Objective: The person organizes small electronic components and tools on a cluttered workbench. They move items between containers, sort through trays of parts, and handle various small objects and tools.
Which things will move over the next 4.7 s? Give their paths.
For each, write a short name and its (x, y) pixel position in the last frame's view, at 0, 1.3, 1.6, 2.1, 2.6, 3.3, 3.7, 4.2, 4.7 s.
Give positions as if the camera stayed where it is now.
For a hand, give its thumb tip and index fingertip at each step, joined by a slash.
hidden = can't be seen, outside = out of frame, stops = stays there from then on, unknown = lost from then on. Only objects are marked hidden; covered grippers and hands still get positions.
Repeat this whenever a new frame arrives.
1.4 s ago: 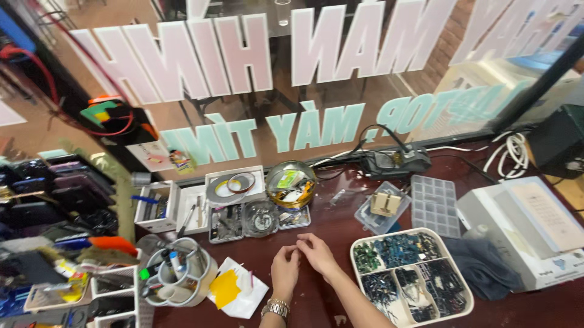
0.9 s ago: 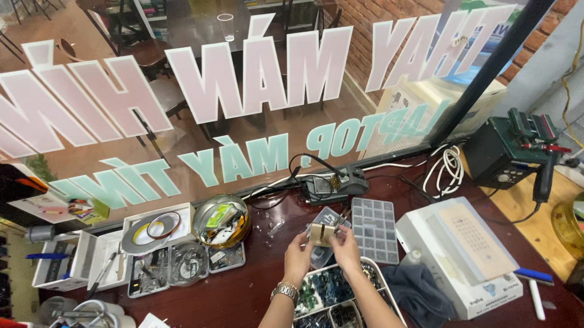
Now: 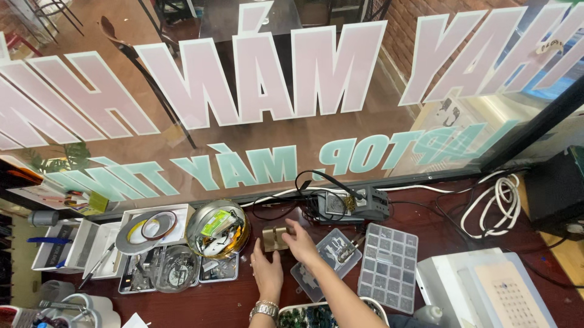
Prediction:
small metal hand tool: (350, 249) (205, 296) (129, 324) outside hidden hidden hidden hidden hidden
clear plastic case with black phone parts: (327, 264) (327, 264) (327, 264) (327, 264) (327, 264) (323, 258) (321, 259) (301, 266) (241, 305)
left hand: (277, 251)/(259, 238) (210, 298)/(214, 292) (150, 320)/(158, 314) outside (154, 303)/(165, 296) (286, 275)/(283, 271) (294, 261)/(287, 261) (265, 258)/(271, 258) (198, 299)/(212, 298)
right hand: (286, 235)/(289, 221) (223, 299)/(223, 295) (150, 311)/(151, 306) (85, 319)/(86, 312) (148, 300)/(152, 291) (322, 262)/(330, 253) (340, 256)/(350, 235) (333, 246)/(333, 246) (278, 269)/(271, 269)

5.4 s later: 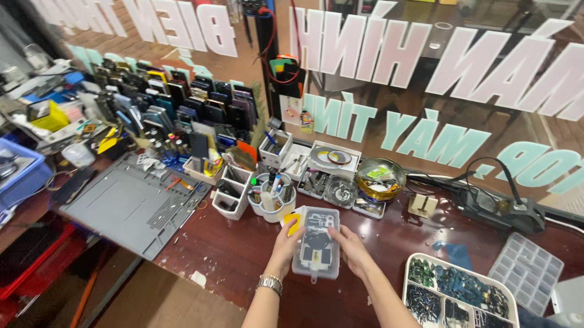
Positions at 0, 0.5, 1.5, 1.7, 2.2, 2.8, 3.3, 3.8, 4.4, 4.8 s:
clear plastic case with black phone parts: (318, 241) (273, 257) (156, 238) (140, 233) (75, 235) outside outside outside outside outside
left hand: (300, 230)/(297, 222) (264, 245)/(254, 233) (148, 255)/(158, 252) (132, 250)/(143, 246) (75, 243)/(85, 239) outside outside outside outside outside
right hand: (331, 229)/(328, 225) (281, 242)/(287, 222) (182, 240)/(192, 229) (168, 235)/(173, 228) (112, 219)/(109, 224) (9, 258)/(13, 251) outside outside outside outside

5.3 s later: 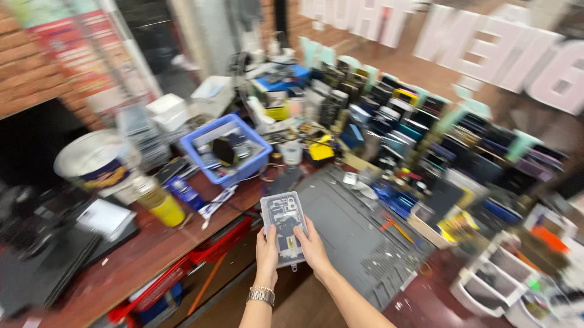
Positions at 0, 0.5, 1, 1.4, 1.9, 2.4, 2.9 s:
clear plastic case with black phone parts: (286, 228) (386, 265) outside outside outside hidden hidden
left hand: (272, 228)/(271, 226) (374, 242)/(362, 240) outside outside outside outside outside
right hand: (296, 229)/(300, 215) (392, 259)/(399, 247) outside outside outside outside outside

